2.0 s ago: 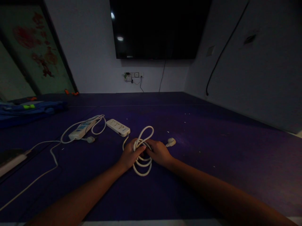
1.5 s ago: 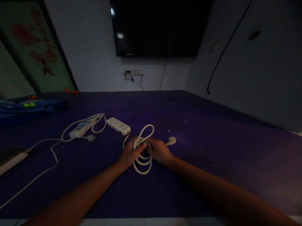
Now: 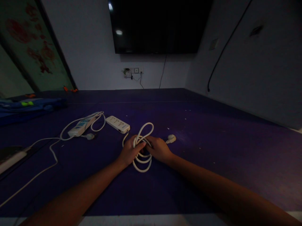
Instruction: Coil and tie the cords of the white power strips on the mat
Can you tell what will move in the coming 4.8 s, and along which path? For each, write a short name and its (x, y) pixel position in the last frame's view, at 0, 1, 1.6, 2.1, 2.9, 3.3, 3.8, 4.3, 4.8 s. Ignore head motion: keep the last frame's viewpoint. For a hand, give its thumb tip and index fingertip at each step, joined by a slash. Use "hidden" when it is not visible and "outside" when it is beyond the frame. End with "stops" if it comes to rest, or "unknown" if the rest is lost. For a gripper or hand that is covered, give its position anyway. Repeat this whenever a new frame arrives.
right hand: (146, 145)/(143, 144) (147, 145)/(143, 144) (146, 145)/(143, 143) (147, 145)/(143, 143) (146, 145)/(142, 144) (145, 144)/(141, 135) (145, 143)/(142, 133) (145, 144)/(141, 139) (145, 144)/(143, 131)

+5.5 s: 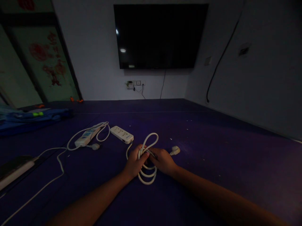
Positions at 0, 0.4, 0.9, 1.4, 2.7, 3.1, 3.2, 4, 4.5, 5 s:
white power strip with coiled cord: (122, 134) (122, 134) (122, 135) (121, 134) (128, 139) (125, 130) (122, 126) (116, 127) (119, 130) (121, 132)
left hand: (149, 153)/(148, 149) (149, 153)/(148, 149) (139, 146)/(144, 144) (144, 151)/(140, 138) (140, 146)/(136, 134) (128, 137)/(124, 127) (126, 136)/(119, 128) (120, 134)/(110, 133) (123, 137)/(112, 136) (123, 138)/(114, 136)
right hand: (149, 156)/(145, 156) (151, 156)/(146, 155) (154, 148)/(152, 150) (164, 137)/(161, 139) (132, 95)/(134, 95) (147, 93)/(151, 95) (146, 102)/(150, 104) (129, 120)/(128, 119) (129, 121)/(127, 122) (138, 125)/(140, 124)

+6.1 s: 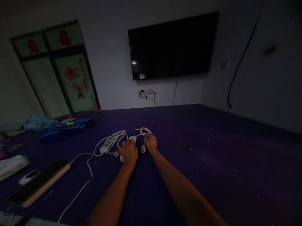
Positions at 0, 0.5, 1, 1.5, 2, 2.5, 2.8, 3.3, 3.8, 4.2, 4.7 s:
white power strip with coiled cord: (131, 143) (129, 149) stops
left hand: (134, 143)/(133, 141) (177, 170)/(180, 156) (177, 172)/(178, 154) (177, 172)/(176, 153) stops
right hand: (148, 134)/(147, 136) (171, 157)/(170, 160) (168, 162)/(165, 160) stops

